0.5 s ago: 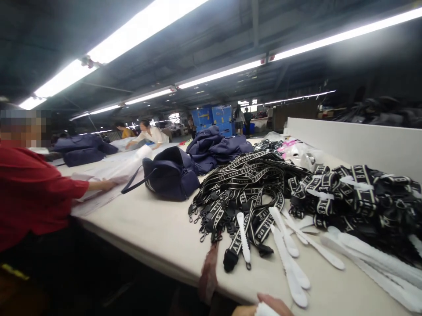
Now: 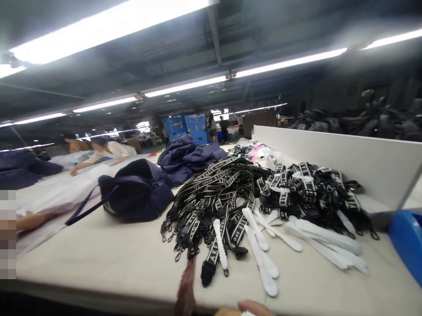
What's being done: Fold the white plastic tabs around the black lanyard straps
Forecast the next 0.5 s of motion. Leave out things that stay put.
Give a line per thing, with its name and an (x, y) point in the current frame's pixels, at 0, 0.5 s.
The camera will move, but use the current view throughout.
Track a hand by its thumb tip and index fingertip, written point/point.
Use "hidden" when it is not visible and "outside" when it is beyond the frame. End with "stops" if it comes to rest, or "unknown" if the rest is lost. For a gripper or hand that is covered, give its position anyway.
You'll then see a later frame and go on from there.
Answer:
left hand: (214, 263)/(225, 261) outside

